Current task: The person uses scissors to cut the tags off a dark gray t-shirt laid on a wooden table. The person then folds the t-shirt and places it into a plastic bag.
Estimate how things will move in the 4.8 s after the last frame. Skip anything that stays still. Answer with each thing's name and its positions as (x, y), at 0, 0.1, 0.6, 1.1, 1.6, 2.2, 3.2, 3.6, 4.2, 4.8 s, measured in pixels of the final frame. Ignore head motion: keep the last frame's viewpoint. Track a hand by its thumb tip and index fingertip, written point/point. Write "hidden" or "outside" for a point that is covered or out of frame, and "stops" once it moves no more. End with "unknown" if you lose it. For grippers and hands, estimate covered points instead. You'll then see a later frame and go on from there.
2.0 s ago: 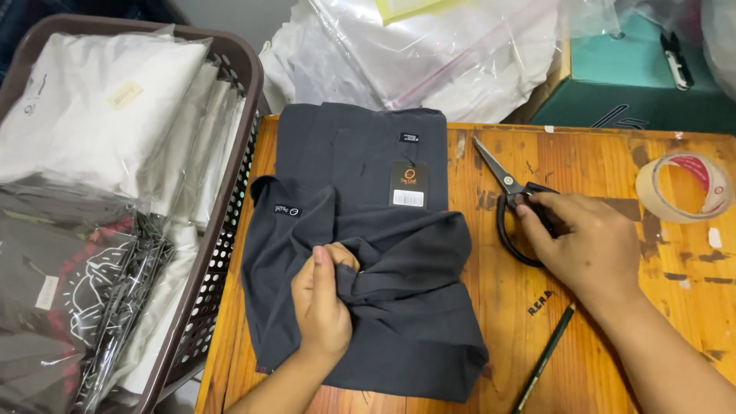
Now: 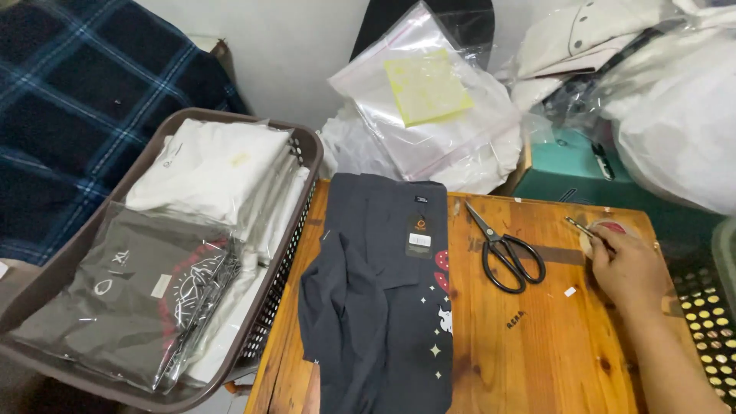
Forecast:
dark gray t-shirt: (377, 297) (377, 297) (379, 292) (395, 324) (391, 334) (389, 320) (394, 307) (397, 301) stops
dark green pencil: (592, 236) (594, 240) (607, 248) stops
right hand: (597, 240)/(595, 228) (593, 238)/(598, 226) (394, 296)/(386, 266) (392, 293)/(401, 259) (423, 275)/(429, 262) (441, 275)/(443, 235) (448, 291)/(459, 295) (463, 277)/(460, 266) (450, 284)/(458, 264) (465, 287)/(455, 268)

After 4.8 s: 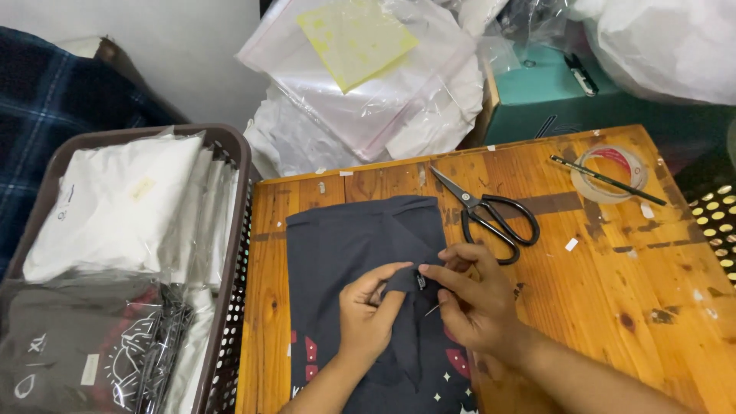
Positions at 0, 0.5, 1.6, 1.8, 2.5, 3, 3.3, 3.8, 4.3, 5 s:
left hand: (404, 285)/(412, 269) (405, 284)/(413, 270) (406, 286)/(411, 273) (404, 286)/(406, 275) (417, 285)/(421, 287) (397, 268)/(403, 273) (394, 273)/(404, 268) (393, 270)/(371, 240) (371, 257)/(357, 248) (388, 277)/(378, 245)
right hand: (444, 289)/(426, 270) (440, 298)/(422, 284) (418, 327)/(432, 291) (407, 325)/(432, 284) (468, 252)/(465, 257) (457, 247)/(469, 235) (456, 247)/(466, 241) (405, 341)/(428, 313) (451, 264)/(445, 260) (435, 269)/(433, 279)

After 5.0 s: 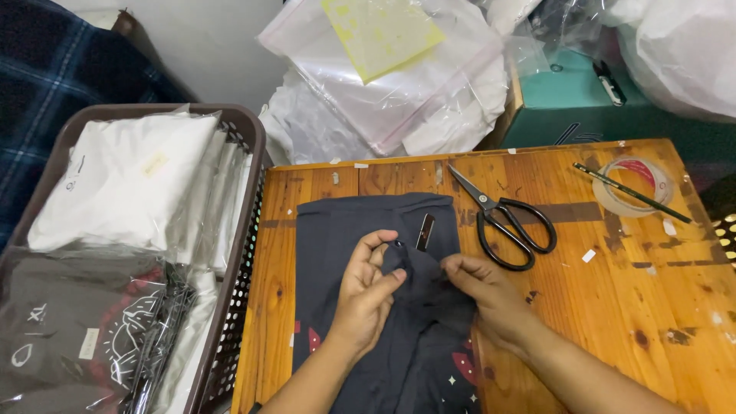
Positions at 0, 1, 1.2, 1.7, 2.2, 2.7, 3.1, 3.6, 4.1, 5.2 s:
left hand: (401, 271)/(394, 237) (422, 286)/(432, 304) (423, 296)/(421, 318) (402, 289)/(422, 269) (413, 309)/(421, 333) (420, 296)/(435, 296) (439, 288)/(438, 295) (448, 298)/(442, 271) (442, 296)/(446, 293) (442, 295)/(436, 283)
right hand: (449, 266)/(446, 277) (482, 244)/(468, 246) (482, 243)/(468, 248) (453, 267)/(451, 286) (464, 294)/(454, 292) (448, 286)/(448, 293) (451, 283)/(449, 289) (453, 284)/(456, 290) (448, 287)/(450, 295) (445, 278)/(445, 291)

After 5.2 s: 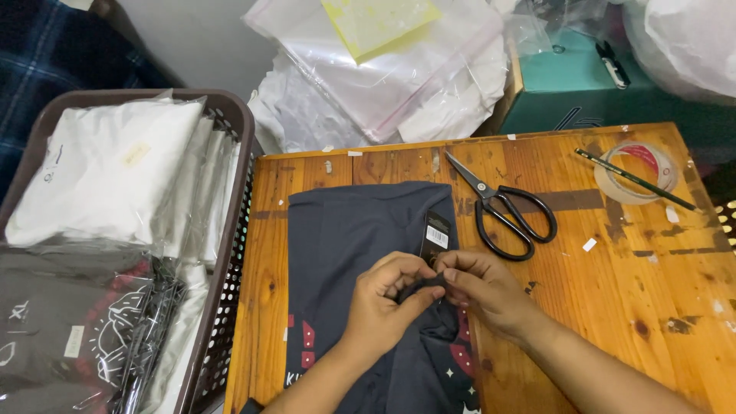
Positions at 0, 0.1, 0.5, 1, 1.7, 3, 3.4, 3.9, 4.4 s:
dark gray t-shirt: (377, 299) (379, 299) (377, 298) (377, 300) (366, 310) (384, 255) stops
black-handled scissors: (490, 193) (490, 193) (490, 193) (490, 193) (495, 211) (533, 267) stops
left hand: (440, 289)/(433, 276) (442, 290)/(439, 269) (439, 286)/(438, 271) (433, 280)/(433, 267) (424, 283)/(427, 275) (473, 246)/(478, 248) stops
right hand: (443, 270)/(442, 283) (443, 272)/(442, 285) (442, 272)/(436, 284) (445, 262)/(447, 272) (515, 253)/(513, 212) (542, 291)/(537, 248) stops

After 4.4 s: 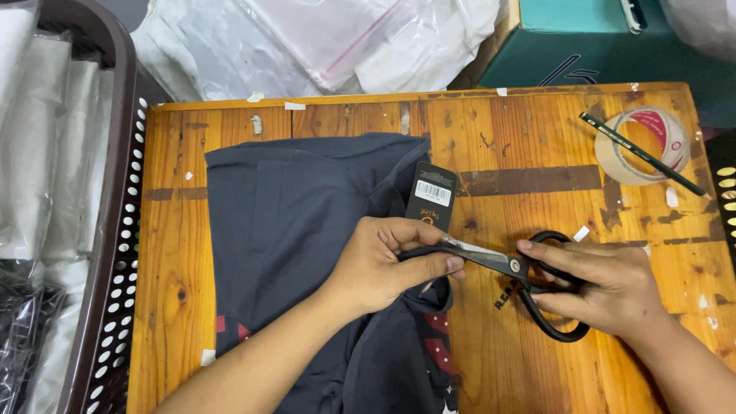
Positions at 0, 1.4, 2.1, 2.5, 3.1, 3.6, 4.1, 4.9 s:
black-handled scissors: (520, 268) (523, 272) (523, 272) (553, 250) (532, 276) (522, 272) stops
left hand: (458, 263)/(462, 253) (457, 270)/(462, 267) (458, 271)/(460, 270) (456, 267)/(464, 259) (454, 264)/(461, 246) (454, 262)/(458, 241) (455, 263)/(459, 245) (454, 262)/(453, 243)
right hand: (528, 291)/(529, 245) (527, 299)/(527, 248) (538, 302)/(530, 248) (557, 278)/(561, 228) (526, 291)/(535, 249) (522, 291)/(524, 246) (523, 289)/(523, 247) (522, 286)/(531, 243)

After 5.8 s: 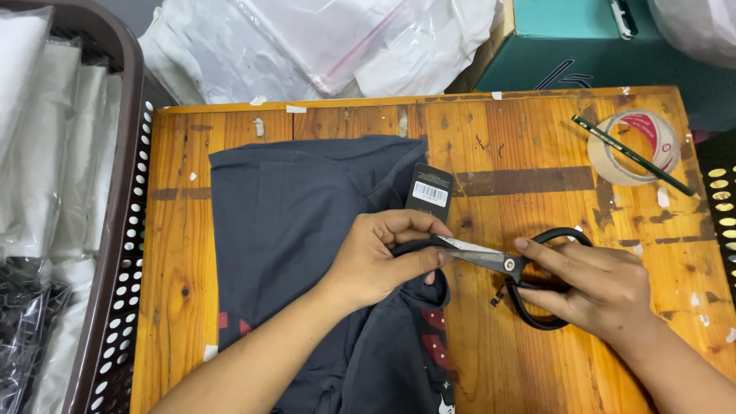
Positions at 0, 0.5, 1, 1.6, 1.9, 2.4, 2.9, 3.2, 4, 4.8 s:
black-handled scissors: (514, 266) (513, 264) (524, 263) (515, 264) (513, 264) (513, 263) (539, 249) (519, 269) (514, 263) (541, 253)
left hand: (448, 256)/(450, 240) (449, 256)/(450, 240) (448, 255)/(454, 242) (450, 257)/(449, 242) (450, 256)/(450, 241) (452, 256)/(449, 241) (443, 246)/(454, 230) (436, 237)/(446, 241) (440, 245)/(447, 245) (432, 245)/(447, 245)
right hand: (515, 285)/(523, 240) (517, 281)/(522, 239) (514, 282)/(530, 239) (517, 279)/(525, 239) (516, 280)/(523, 241) (518, 280)/(524, 241) (518, 279)/(545, 230) (517, 282)/(527, 247) (515, 280)/(519, 245) (521, 286)/(540, 231)

